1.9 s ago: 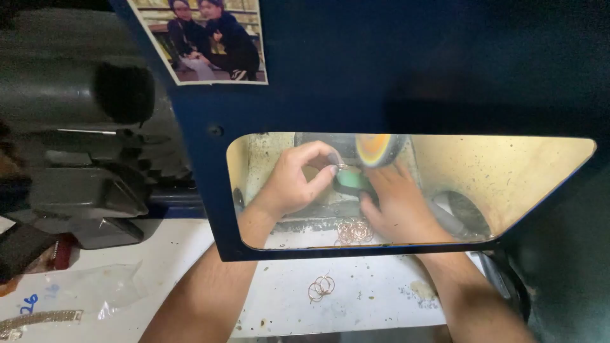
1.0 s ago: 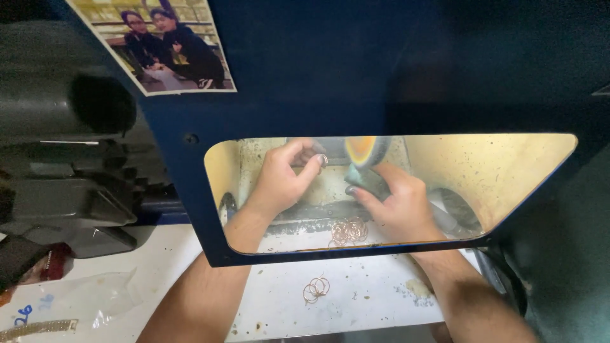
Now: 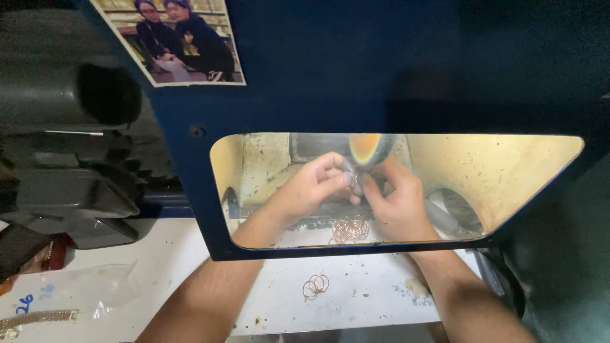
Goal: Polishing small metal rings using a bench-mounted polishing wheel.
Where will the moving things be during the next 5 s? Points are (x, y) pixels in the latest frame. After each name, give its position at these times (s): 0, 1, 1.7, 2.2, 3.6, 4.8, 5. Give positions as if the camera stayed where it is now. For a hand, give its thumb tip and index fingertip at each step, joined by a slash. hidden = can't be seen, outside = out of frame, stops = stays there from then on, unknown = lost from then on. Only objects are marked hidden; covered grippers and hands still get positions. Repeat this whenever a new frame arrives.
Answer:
small metal ring: (354, 177) (357, 166) (358, 168) (367, 183) (352, 176) (352, 163) (352, 163)
left hand: (356, 180)/(360, 176) (353, 171)/(350, 171) (354, 173)/(352, 172) (361, 197)/(363, 186) (347, 177)/(348, 174) (355, 170)/(354, 171) (358, 171)/(356, 172)
right hand: (364, 175)/(360, 168) (364, 169)/(359, 190) (363, 170)/(363, 191) (367, 175)/(360, 184) (359, 180)/(362, 172) (358, 166)/(354, 167) (363, 167)/(360, 170)

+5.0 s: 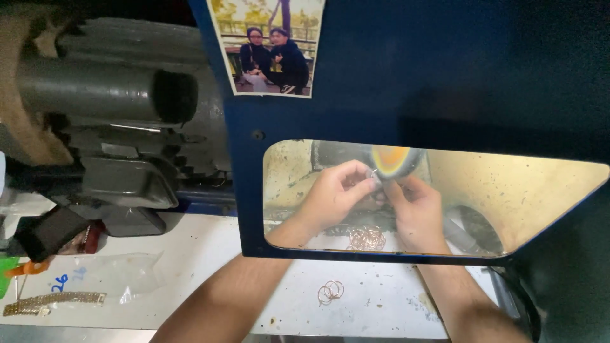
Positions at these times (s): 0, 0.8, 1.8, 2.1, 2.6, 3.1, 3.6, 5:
right hand: (385, 178)/(382, 180) (379, 179)/(375, 174) (376, 178)/(371, 173) (384, 184)/(380, 172) (382, 189)/(381, 185) (379, 183)/(380, 173) (382, 183)/(379, 177) (380, 193)/(377, 188)

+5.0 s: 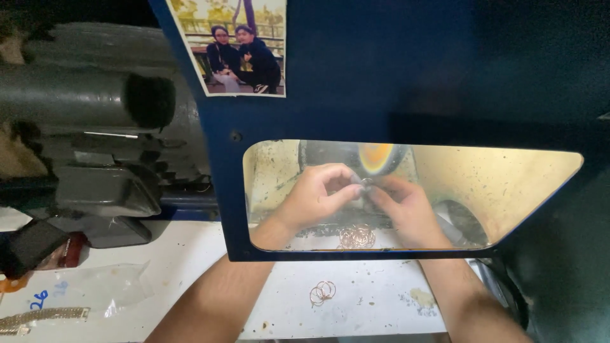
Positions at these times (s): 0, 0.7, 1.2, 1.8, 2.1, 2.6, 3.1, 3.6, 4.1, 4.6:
right hand: (368, 192)/(365, 187) (365, 182)/(364, 182) (366, 191)/(367, 180) (371, 186)/(368, 175) (368, 182)/(365, 175) (372, 183)/(369, 174) (373, 184)/(369, 174) (370, 186)/(368, 180) (371, 183)/(370, 172) (370, 183)/(369, 173)

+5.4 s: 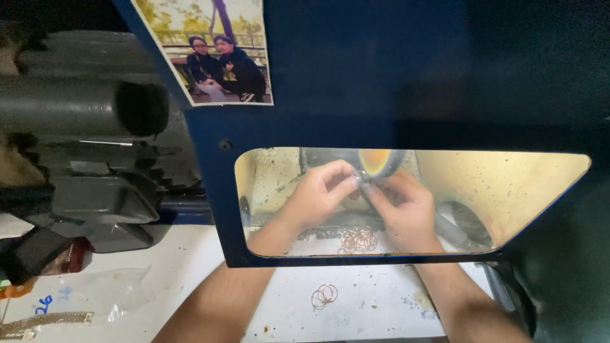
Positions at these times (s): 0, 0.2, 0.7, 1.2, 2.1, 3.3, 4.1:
small metal ring: (360, 178) (362, 186) (363, 176) (365, 178) (372, 191) stops
left hand: (358, 179)/(362, 181) (360, 182)/(361, 178) (363, 175)/(368, 181) (364, 177)/(372, 189) (362, 183)/(374, 191) (373, 197)/(372, 189) (371, 189)/(367, 184)
right hand: (362, 186)/(365, 178) (363, 196)/(366, 188) (370, 182)/(370, 178) (365, 189)/(370, 183) (370, 200)/(374, 193) (368, 203)/(374, 197) (366, 185)/(376, 186)

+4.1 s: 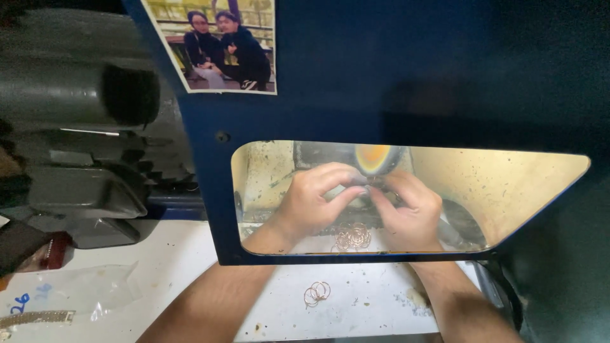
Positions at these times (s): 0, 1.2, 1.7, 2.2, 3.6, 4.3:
small metal ring: (367, 185) (369, 183) (373, 185) (363, 181) (360, 170) hidden
left hand: (367, 187)/(363, 181) (370, 184)/(367, 184) (362, 192)/(358, 178) (358, 181)/(355, 181) (354, 170)/(359, 175) (340, 170)/(343, 165)
right hand: (362, 183)/(372, 184) (373, 181)/(375, 183) (375, 188)/(374, 190) (359, 192)/(361, 181) (365, 179)/(364, 172) (364, 218)/(350, 215)

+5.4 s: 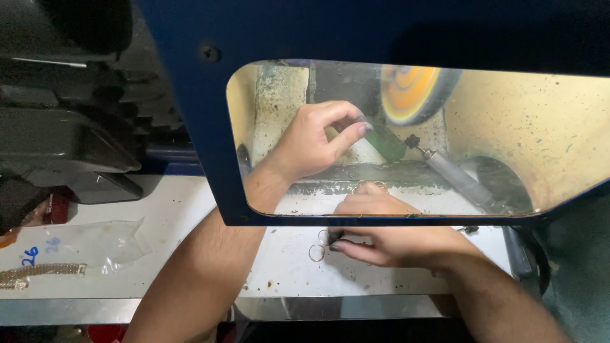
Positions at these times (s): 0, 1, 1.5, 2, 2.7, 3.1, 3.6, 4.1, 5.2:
green polishing compound bar: (383, 140) hidden hidden (382, 141) (394, 138) (374, 148) hidden hidden hidden
small metal ring: (331, 238) (387, 138) (383, 124) (367, 114) (361, 106) (369, 117) (383, 125) (388, 125) (398, 138)
left hand: (370, 123)/(367, 127) (382, 142)/(383, 136) (383, 125)/(379, 134) (367, 118)/(364, 120) (362, 110)/(356, 111) (367, 120)/(363, 125) (383, 128)/(382, 138) (386, 130)/(382, 136) (400, 145)/(388, 150)
right hand: (332, 247)/(336, 238) (387, 146)/(385, 134) (384, 130)/(376, 137) (372, 149)/(380, 123) (376, 145)/(386, 118) (364, 160)/(372, 137) (386, 133)/(380, 142) (386, 128)/(375, 135) (394, 142)/(386, 151)

